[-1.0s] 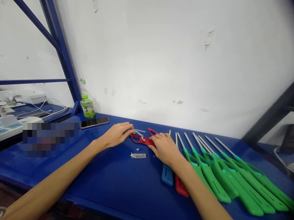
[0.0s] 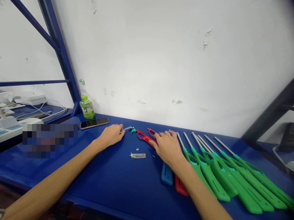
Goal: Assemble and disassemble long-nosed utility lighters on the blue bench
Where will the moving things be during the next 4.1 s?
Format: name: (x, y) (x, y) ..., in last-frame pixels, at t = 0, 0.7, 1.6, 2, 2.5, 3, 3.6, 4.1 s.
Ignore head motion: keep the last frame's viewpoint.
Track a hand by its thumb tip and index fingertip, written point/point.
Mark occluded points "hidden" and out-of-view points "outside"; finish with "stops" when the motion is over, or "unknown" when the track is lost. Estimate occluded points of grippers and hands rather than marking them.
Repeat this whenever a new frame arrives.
red lighter casing half: (153, 133) (158, 137) (146, 134) stops
metal nozzle tube with green collar and wires: (125, 129) (113, 136) stops
blue utility lighter body: (167, 171) (167, 171) (167, 171) (171, 168) (159, 151) (141, 164) (144, 135) (152, 131)
small purple-handled screwdriver: hidden (161, 146) (161, 146) (161, 146) (161, 146) (161, 146) (159, 139) (163, 132)
left hand: (125, 132)/(123, 128) (140, 140)/(142, 142) (140, 141)/(141, 142) (139, 140)/(141, 142) (143, 143)/(149, 132) (140, 147)/(146, 149) (137, 140)/(142, 133) (138, 137)/(144, 130)
right hand: (152, 140)/(156, 139) (167, 142)/(170, 137) (165, 142)/(169, 137) (162, 142)/(165, 137) (163, 124)/(163, 121) (156, 130)/(157, 131) (155, 147)/(157, 142) (158, 133)/(158, 130)

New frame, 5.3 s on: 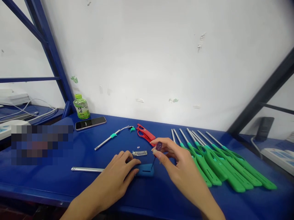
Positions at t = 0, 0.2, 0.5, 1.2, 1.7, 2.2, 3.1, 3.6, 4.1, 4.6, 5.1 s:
right hand: (155, 150)/(150, 143) (156, 149)/(152, 143) (157, 148)/(151, 144) (156, 146)/(151, 145) (160, 144)/(152, 141) (158, 144)/(152, 139) (159, 146)/(154, 145) (161, 143)/(154, 140) (159, 144)/(152, 139) (160, 143)/(154, 141) (157, 147)/(151, 144)

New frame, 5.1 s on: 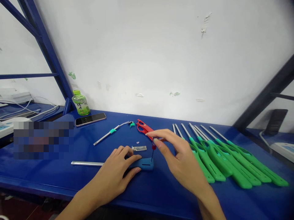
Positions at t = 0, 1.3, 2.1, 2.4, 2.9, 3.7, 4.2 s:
right hand: (155, 141)/(147, 138) (151, 146)/(145, 144) (155, 142)/(148, 140) (153, 144)/(147, 143) (153, 145)/(145, 139) (152, 145)/(150, 144) (155, 143)/(148, 138)

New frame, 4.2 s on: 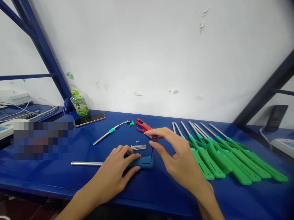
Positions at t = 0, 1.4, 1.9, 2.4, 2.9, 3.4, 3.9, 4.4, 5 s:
blue utility lighter body: (140, 163) (140, 163) (140, 162) (140, 161) (140, 163) (141, 163) (141, 162) (141, 161) (165, 166)
small purple-handled screwdriver: (154, 142) (159, 155) (157, 155) (158, 154) (159, 150) (161, 146) (164, 146) (158, 164) (191, 168)
tiny silver screw: hidden hidden hidden hidden (151, 155) (154, 146) stops
left hand: (138, 165)/(142, 158) (138, 166)/(143, 157) (138, 165)/(142, 157) (138, 164)/(142, 157) (139, 164)/(143, 156) (139, 165)/(144, 157) (139, 165)/(144, 157) (138, 165)/(141, 148) (133, 177)/(132, 181)
right hand: (154, 141)/(146, 137) (154, 156)/(151, 159) (155, 154)/(151, 159) (155, 153)/(151, 158) (157, 150)/(153, 154) (160, 146)/(155, 149) (158, 142)/(156, 148) (143, 162)/(141, 161) (169, 168)/(162, 159)

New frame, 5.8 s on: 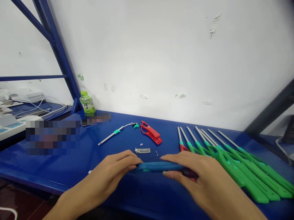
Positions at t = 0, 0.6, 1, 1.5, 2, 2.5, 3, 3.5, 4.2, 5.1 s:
blue utility lighter body: (162, 167) (154, 167) (151, 173) (151, 173) (151, 174) (149, 177) stops
small purple-handled screwdriver: (190, 174) (176, 167) (181, 163) (187, 158) (182, 154) (170, 162) (206, 173) (210, 176) (228, 176) hidden
blue lighter casing cover: hidden hidden (154, 166) (170, 143) (171, 153) (168, 146) stops
green lighter trigger: hidden hidden hidden (143, 169) (143, 169) (140, 170) (129, 146) (124, 142) stops
clear fuel canister: hidden hidden hidden (161, 171) (161, 171) (158, 174) (154, 171) (153, 169) (163, 164) (153, 163)
metal nozzle tube with green collar and wires: hidden hidden hidden (96, 162) (98, 162) (102, 158) (121, 158) (108, 156) (106, 158) (105, 157)
left hand: (132, 163)/(143, 169) (129, 161)/(140, 163) (126, 162)/(136, 167) (133, 162)/(141, 159) (134, 165)/(138, 168) (127, 162)/(135, 168) (122, 146)/(123, 148) (140, 164)/(147, 160) (138, 161)/(141, 165) (137, 160)/(142, 165)
right hand: (167, 170)/(157, 161) (160, 167)/(156, 160) (155, 176)/(153, 164) (171, 151)/(175, 153) (175, 149)/(175, 157) (162, 168)/(159, 164) (160, 174)/(158, 177) (158, 171)/(157, 173) (170, 162)/(164, 165) (160, 161)/(154, 163)

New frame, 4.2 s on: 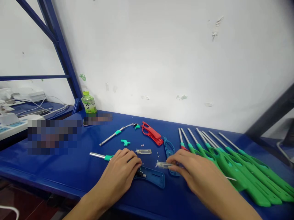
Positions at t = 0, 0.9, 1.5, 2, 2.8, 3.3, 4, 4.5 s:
blue utility lighter body: (148, 175) (150, 175) (148, 175) (146, 173) (146, 174) (143, 173) (170, 145) (173, 150)
small purple-handled screwdriver: (229, 178) hidden hidden (198, 174) (199, 177) (200, 180) (179, 156) (178, 156)
clear fuel canister: (164, 165) (154, 163) (153, 160) stops
metal nozzle tube with green collar and wires: (107, 158) (106, 157) (118, 161) (119, 161) (117, 160) (112, 151) (98, 132) (105, 133)
small white plastic clip: hidden (143, 164) (134, 157) stops
left hand: (139, 162)/(142, 165) (138, 160)/(143, 165) (121, 163)/(128, 158) (120, 159)/(127, 162) (125, 160)/(125, 166) (119, 149)/(114, 157) (100, 130)/(99, 133) (106, 134)/(110, 131)
right hand: (171, 163)/(165, 166) (161, 162)/(155, 163) (153, 166)/(151, 159) (153, 178)/(151, 170) (154, 180)/(151, 170) (155, 183)/(150, 170) (175, 152)/(171, 152) (176, 152)/(174, 158)

